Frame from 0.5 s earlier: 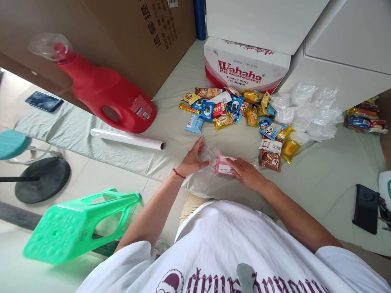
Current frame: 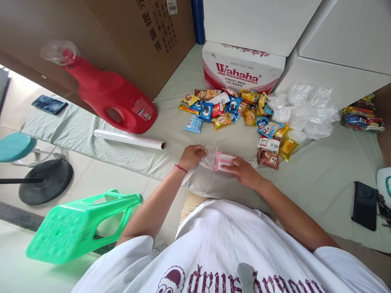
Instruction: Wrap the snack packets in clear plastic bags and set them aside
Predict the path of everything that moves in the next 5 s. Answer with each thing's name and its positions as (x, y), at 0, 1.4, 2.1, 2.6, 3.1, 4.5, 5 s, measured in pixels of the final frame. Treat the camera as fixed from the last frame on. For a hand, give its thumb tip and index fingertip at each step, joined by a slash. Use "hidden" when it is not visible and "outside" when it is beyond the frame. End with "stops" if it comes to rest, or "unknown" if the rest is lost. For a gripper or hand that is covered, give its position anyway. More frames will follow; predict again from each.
pink snack packet: (225, 163) (235, 166) (331, 151) (350, 140) (369, 130) stops
clear plastic wrap: (218, 160) (237, 169) (330, 152) (350, 141) (369, 130) stops
clear plastic wrap: hidden hidden hidden hidden hidden (249, 155) (240, 151)
left hand: (208, 154)/(207, 153) (233, 166)/(231, 163) (228, 172)/(236, 169) (208, 171)/(211, 169) (208, 170)/(210, 169) (247, 161)/(243, 164) (232, 158)/(230, 156)
right hand: (233, 168)/(220, 167) (244, 170)/(242, 170) (342, 155)/(340, 157) unknown

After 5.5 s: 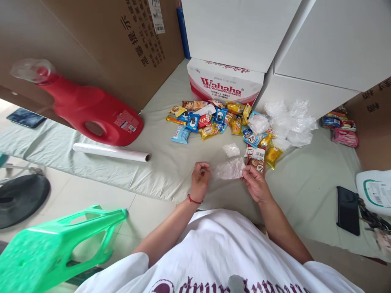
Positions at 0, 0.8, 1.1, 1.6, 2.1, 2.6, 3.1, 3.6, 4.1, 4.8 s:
clear plastic wrap: (230, 169) (231, 190) (220, 183) (210, 180) (212, 184) (229, 178) (236, 176) (236, 176) (234, 180) (221, 183)
left hand: (211, 169)/(210, 168) (223, 186)/(222, 193) (211, 174)/(207, 178) (199, 173)/(199, 179) (207, 188)/(204, 189) (200, 189)/(195, 189) (206, 196)/(205, 195) (206, 199)/(207, 201) (204, 174)/(202, 180) (202, 198)/(202, 199)
right hand: (243, 171)/(243, 173) (231, 178)/(232, 165) (226, 197)/(228, 176) (221, 187)/(220, 190) (226, 189)/(223, 191) (265, 185)/(265, 184) (207, 178)/(200, 178) (201, 185)/(205, 184) (211, 187)/(211, 190) (240, 198)/(241, 188)

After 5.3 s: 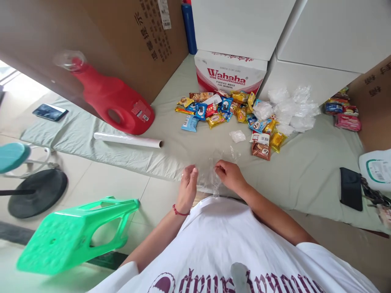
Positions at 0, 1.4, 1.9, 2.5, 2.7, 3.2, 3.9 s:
clear plastic wrap: (212, 171) (228, 172) (226, 167) (225, 167) (227, 168) (223, 168) (223, 168)
brown snack packet: (261, 151) (261, 151) (261, 151) (279, 153) (257, 153) (222, 165) (221, 165)
left hand: (196, 171)/(198, 169) (209, 150)/(208, 155) (195, 144)/(195, 141) (234, 172)/(232, 157) (228, 161)/(226, 149) (207, 160)/(209, 151) (203, 158)/(206, 148)
right hand: (215, 169)/(216, 172) (251, 154)/(249, 157) (271, 150)/(273, 153) (275, 155)/(284, 157) (255, 157)/(261, 153) (233, 164)/(226, 159) (223, 120)/(223, 111)

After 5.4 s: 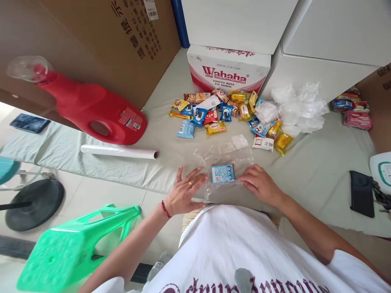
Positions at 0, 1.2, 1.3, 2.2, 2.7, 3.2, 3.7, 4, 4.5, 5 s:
clear plastic wrap: (224, 168) (216, 167) (215, 167) (212, 169) (222, 171) (222, 170) (221, 170) (220, 170) (230, 170) (233, 169)
left hand: (205, 204)/(208, 178) (184, 167)/(185, 169) (178, 166)/(180, 166) unknown
right hand: (242, 182)/(237, 182) (239, 167)/(238, 169) (239, 167)/(237, 167) (231, 169)/(222, 167) (233, 170)/(225, 168) (231, 171)/(226, 168) (230, 172)/(227, 169) (229, 172)/(227, 169) (234, 164)/(232, 163) (223, 152)/(222, 153)

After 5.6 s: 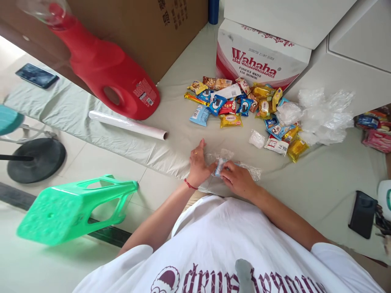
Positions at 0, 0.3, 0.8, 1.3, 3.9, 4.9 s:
clear plastic wrap: (229, 166) (223, 172) (228, 171) (241, 172) hidden (374, 131)
light blue snack packet: (220, 168) (222, 170) (225, 169) (231, 166) hidden hidden
clear plastic wrap: hidden hidden hidden hidden (333, 126) (248, 155)
left hand: (215, 162)/(205, 141) (207, 158)/(208, 158) (201, 169)/(197, 163) (223, 166)/(226, 168) (209, 167)/(211, 167) (240, 153)/(235, 161)
right hand: (223, 177)/(220, 177) (224, 177)/(217, 167) (220, 186)/(216, 186) (223, 190)/(219, 189) (342, 119)/(346, 118) (264, 159)/(263, 158)

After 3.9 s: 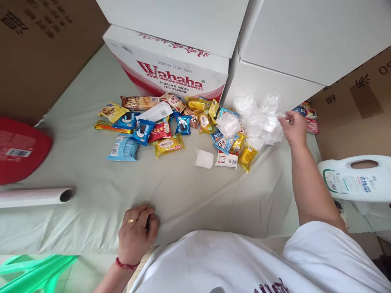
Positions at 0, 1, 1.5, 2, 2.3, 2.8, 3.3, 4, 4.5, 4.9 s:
clear plastic wrap: (274, 126) (191, 189) (192, 200) (188, 204) (183, 200) (182, 198) (193, 190) (183, 193) (176, 192) (177, 200)
left hand: (152, 215)/(155, 213) (179, 194)/(179, 199) (171, 201)/(171, 202) (165, 199)/(157, 198) (206, 212)/(199, 205) (202, 209)/(202, 211) (168, 200)/(166, 202) (159, 218)/(160, 219) (163, 204)/(158, 199) (151, 203)/(161, 210)
right hand: (278, 119)/(281, 117) (209, 190)/(211, 184) (214, 192)/(215, 184) (205, 197)/(210, 195) (203, 201)/(208, 197) (204, 201)/(207, 201) (208, 205)/(212, 205) (184, 206)/(188, 204) (185, 210)/(190, 212) (193, 206)/(198, 188)

